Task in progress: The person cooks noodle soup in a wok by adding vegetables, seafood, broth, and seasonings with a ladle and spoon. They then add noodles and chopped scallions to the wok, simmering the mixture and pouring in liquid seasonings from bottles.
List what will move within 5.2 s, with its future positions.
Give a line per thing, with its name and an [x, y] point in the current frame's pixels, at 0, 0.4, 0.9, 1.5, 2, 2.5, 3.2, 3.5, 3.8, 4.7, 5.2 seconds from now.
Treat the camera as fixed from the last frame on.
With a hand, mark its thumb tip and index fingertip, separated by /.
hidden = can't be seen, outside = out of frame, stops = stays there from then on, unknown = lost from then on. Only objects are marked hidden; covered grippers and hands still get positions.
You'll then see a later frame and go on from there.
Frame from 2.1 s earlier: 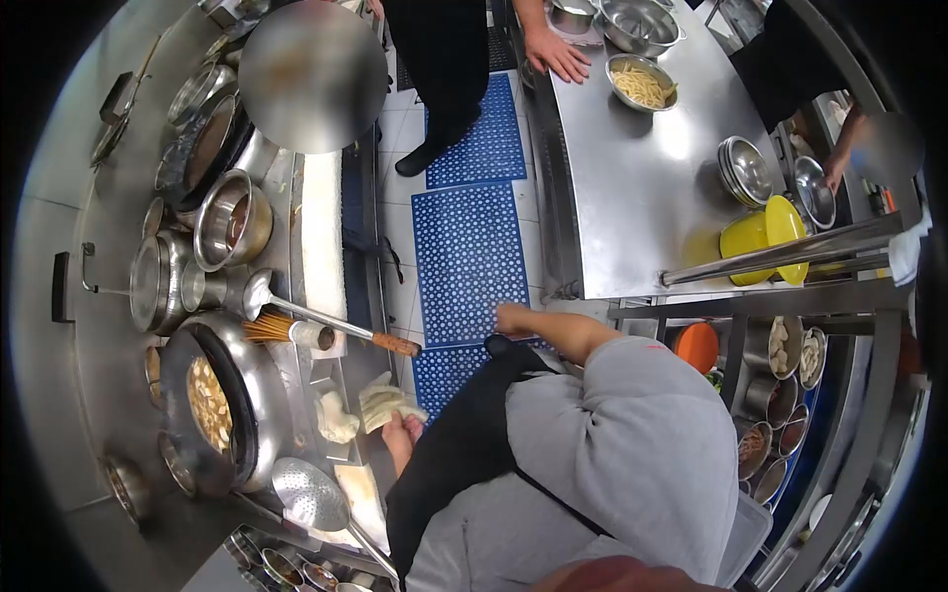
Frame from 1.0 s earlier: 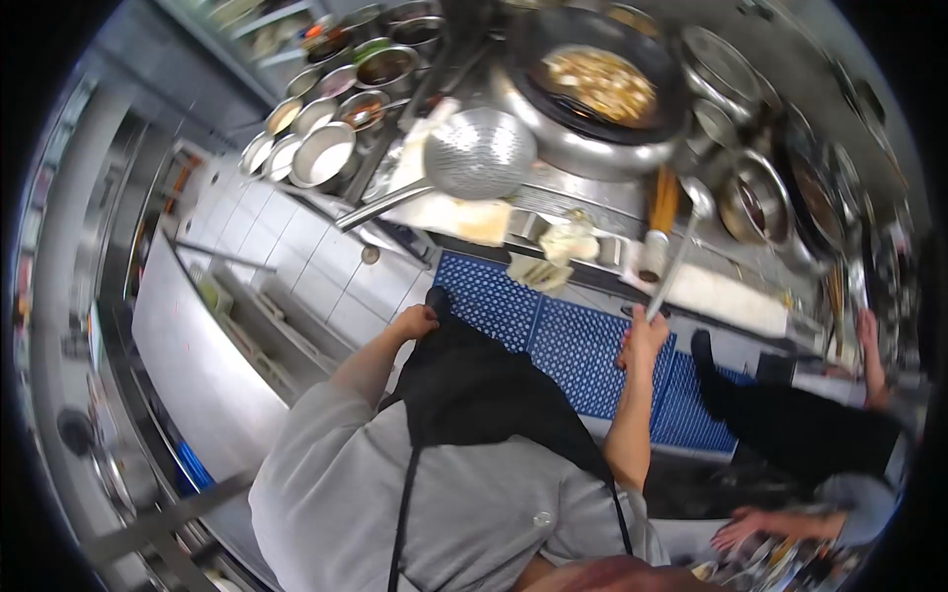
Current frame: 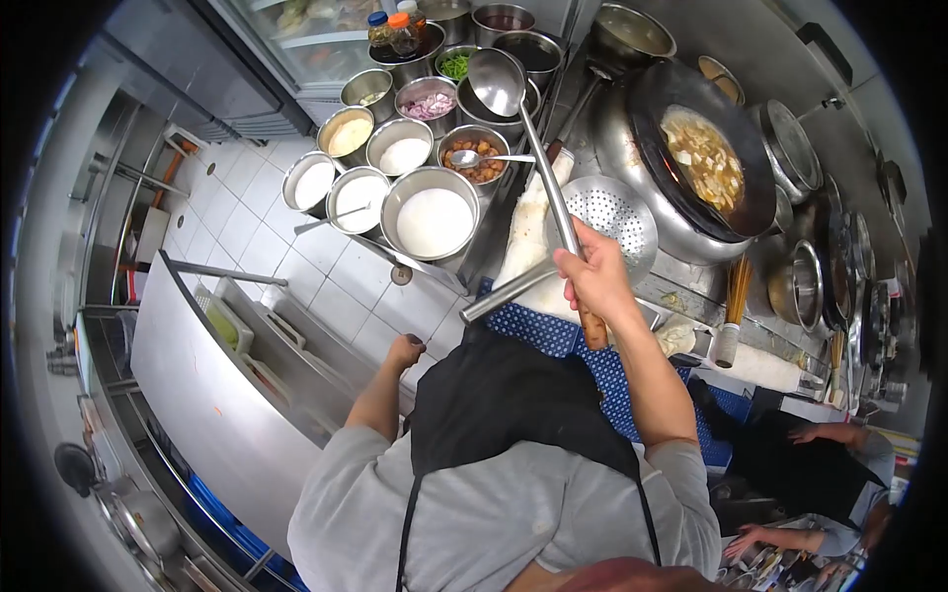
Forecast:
long steel ladle with wooden handle: [548, 181] [539, 176] [540, 181] [575, 181] [747, 207] [739, 237] [751, 231] [658, 185] [608, 189] [537, 187] [557, 182]
small steel seasoning spoon: [329, 219] [329, 219] [329, 219] [329, 219] [329, 219] [330, 205] [323, 200] [339, 199] [325, 214] [365, 142] [387, 146]
left hand: [424, 347]/[421, 347] [408, 328]/[408, 328] [408, 331]/[407, 331] [394, 316]/[395, 314] [327, 246]/[316, 226] [328, 210]/[326, 203] [321, 196]/[320, 194] [334, 197]/[334, 194] [315, 205]/[317, 208] [362, 136]/[359, 136] [383, 142]/[382, 142]
right hand: [560, 257]/[559, 217] [551, 243]/[543, 217] [553, 250]/[549, 217] [614, 258]/[591, 232] [740, 235]/[740, 239] [722, 284]/[733, 264] [706, 302]/[722, 284] [640, 292]/[651, 261] [604, 281]/[610, 247] [561, 256]/[549, 236] [580, 256]/[571, 235]

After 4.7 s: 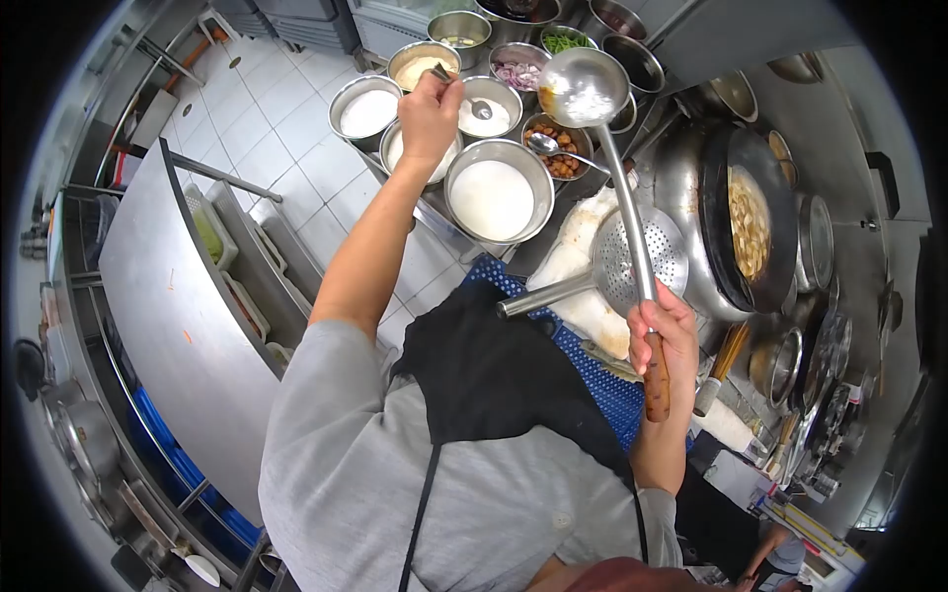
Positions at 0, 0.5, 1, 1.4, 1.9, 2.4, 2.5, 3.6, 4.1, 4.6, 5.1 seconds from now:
long steel ladle with wooden handle: [628, 215] [642, 214] [628, 205] [599, 189] [622, 193] [618, 183] [617, 180] [779, 312] [714, 252] [681, 247] [672, 259]
small steel seasoning spoon: [458, 90] [472, 102] [469, 56] [397, 54] [413, 61] [395, 64] [392, 61] [437, 123] [486, 98] [457, 98] [441, 81]
left hand: [458, 83]/[453, 81] [471, 96]/[469, 95] [461, 47]/[455, 45] [394, 43]/[390, 45] [414, 54]/[411, 55] [389, 53]/[385, 57] [382, 49]/[378, 53] [405, 111]/[407, 109] [488, 85]/[485, 86] [447, 80]/[443, 88] [429, 76]/[427, 71]
right hand: [648, 302]/[635, 274] [660, 306]/[649, 277] [653, 285]/[636, 259] [635, 281]/[617, 255] [648, 290]/[636, 266] [646, 278]/[632, 255] [645, 270]/[631, 249] [773, 374]/[765, 346] [731, 346]/[712, 310] [699, 332]/[685, 298] [698, 350]/[678, 323]

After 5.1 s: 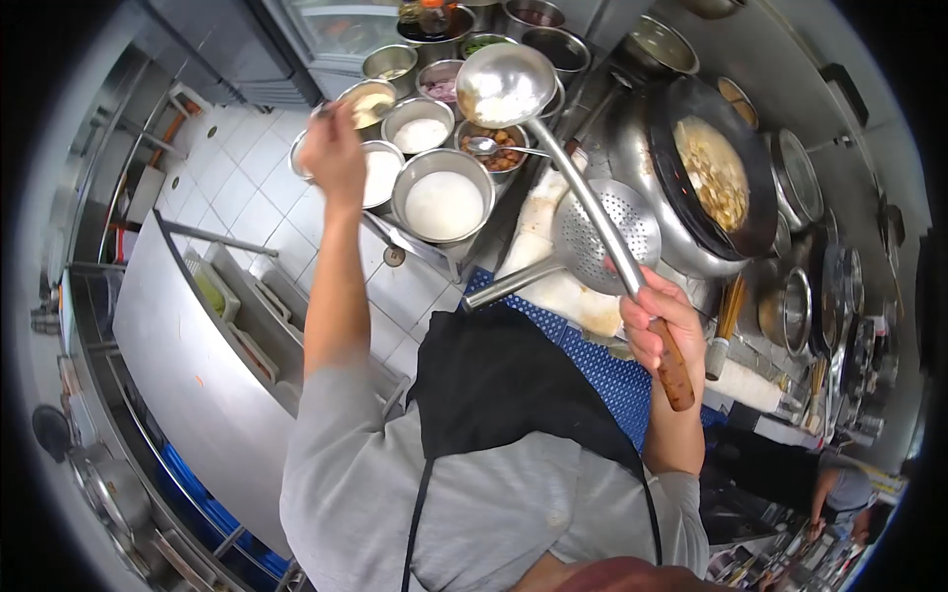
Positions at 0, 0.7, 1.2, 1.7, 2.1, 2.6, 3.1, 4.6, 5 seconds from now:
long steel ladle with wooden handle: [592, 204] [748, 243] [764, 243] [735, 240] [754, 255] [763, 252] [748, 248] hidden hidden
small steel seasoning spoon: [350, 111] [349, 194] stops
left hand: [345, 109]/[345, 106] [335, 188]/[330, 194] [413, 332]/[412, 334] [492, 350]/[486, 349] [510, 323]/[509, 320] [468, 343]/[465, 344] [500, 315]/[498, 318] [674, 513]/[668, 512] [660, 582]/[652, 575]
right hand: [648, 288]/[621, 267] [746, 289]/[746, 279] [761, 273]/[761, 271] [756, 300]/[758, 278] [753, 298]/[756, 287] [753, 278]/[754, 279] [761, 282]/[752, 273] [661, 559]/[660, 554] [642, 569]/[643, 569]

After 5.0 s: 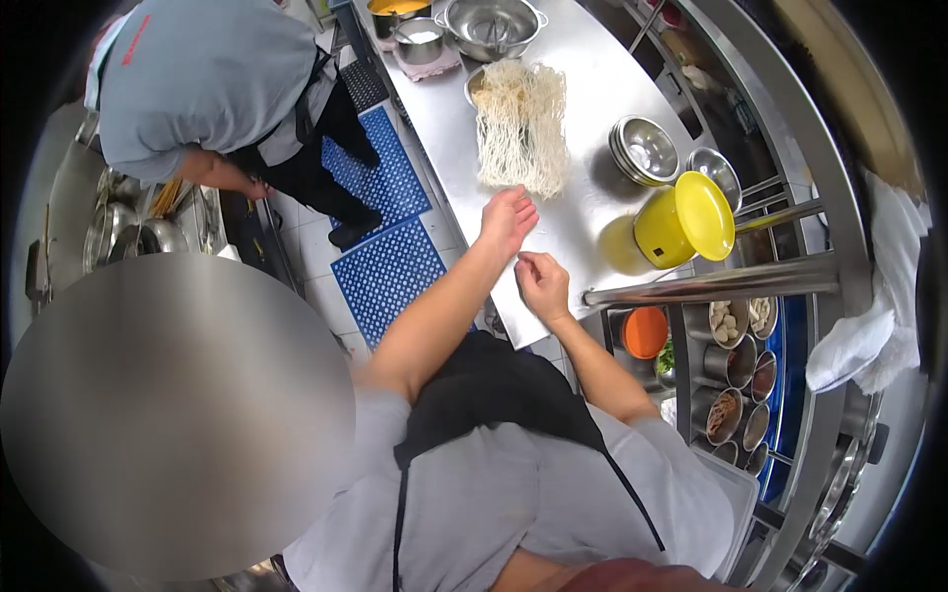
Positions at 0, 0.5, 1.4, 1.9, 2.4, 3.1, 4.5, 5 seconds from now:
long steel ladle with wooden handle: hidden [268, 549] [268, 549] [268, 549] [268, 549] [244, 555] [223, 538] [258, 581]
sheet of dried white noodles: [521, 127] [521, 128] [396, 191] [256, 486] outside outside outside outside
left hand: [520, 187]/[518, 189] [520, 159]/[512, 150] [372, 266]/[368, 239] [294, 530]/[273, 508] outside outside outside outside
right hand: [522, 265]/[523, 258] [521, 263]/[522, 258] [530, 251]/[546, 222] [389, 403]/[376, 394] [284, 563]/[272, 539] [245, 530]/[235, 536] [241, 542]/[229, 532] [248, 576]/[259, 579]

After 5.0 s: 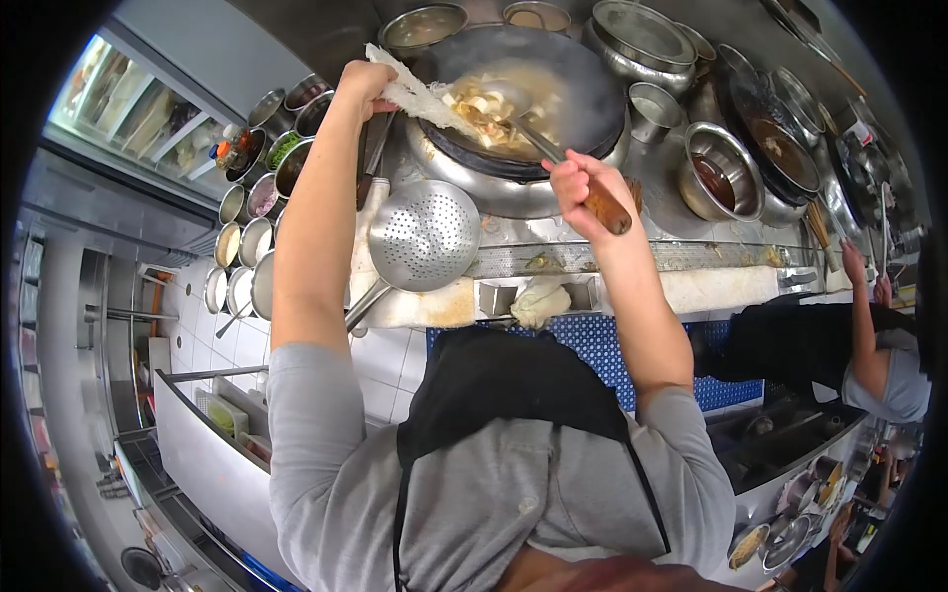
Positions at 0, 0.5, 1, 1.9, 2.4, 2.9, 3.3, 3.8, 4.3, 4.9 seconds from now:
long steel ladle with wooden handle: [545, 148] [566, 142] [591, 180] [587, 140] [577, 128] [559, 152] [572, 152] [601, 160] [596, 160] [573, 130]
sheet of dried white noodles: [415, 93] [471, 98] [431, 63] [420, 106] [439, 93] [420, 92] [443, 108] [466, 105] [426, 127] [426, 127]
left hand: [397, 76]/[398, 75] [454, 96]/[456, 90] [409, 52]/[414, 49] [401, 97]/[403, 94] [414, 95]/[414, 84] [397, 73]/[392, 72] [427, 104]/[417, 100] [505, 147]/[494, 136] [527, 167]/[523, 163] [526, 165]/[522, 162]
right hand: [572, 150]/[557, 160] [584, 206]/[588, 172] [613, 234]/[608, 211] [632, 188]/[618, 153] [610, 166]/[608, 145] [573, 171]/[567, 175] [600, 165]/[594, 174] [613, 225]/[622, 194] [585, 207]/[603, 183] [569, 157]/[573, 145]

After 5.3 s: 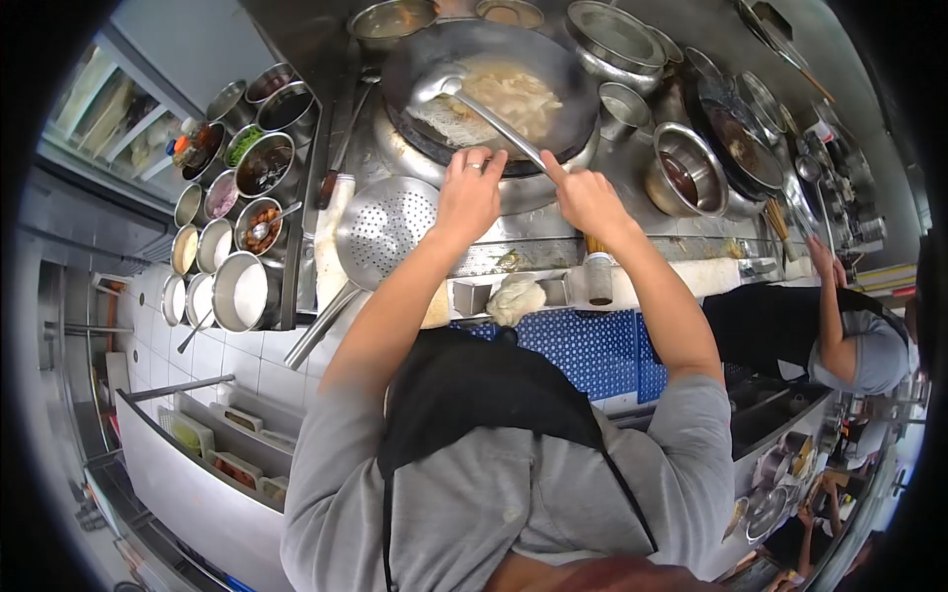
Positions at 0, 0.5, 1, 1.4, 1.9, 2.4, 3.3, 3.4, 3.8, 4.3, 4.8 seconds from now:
long steel ladle with wooden handle: [515, 141] [577, 160] [540, 147] [534, 139] [533, 146] [560, 125] [540, 157] [553, 173] [525, 145] [520, 141] [549, 160]
sheet of dried white noodles: [450, 121] [450, 121] [450, 121] [450, 121] [450, 121] [450, 121] [462, 118] [454, 113] [510, 98] [509, 89] [483, 106]
left hand: [493, 179]/[502, 155] [491, 190]/[503, 156] [491, 193]/[502, 156] stops
right hand: [565, 194]/[552, 155] [581, 212]/[591, 184] [557, 198]/[562, 165] [558, 190]/[564, 163] [558, 203]/[560, 173] [556, 159]/[563, 146] [561, 219]/[566, 185] [576, 229]/[579, 196] [542, 194]/[550, 165] [534, 185]/[536, 160] [570, 205]/[570, 171]

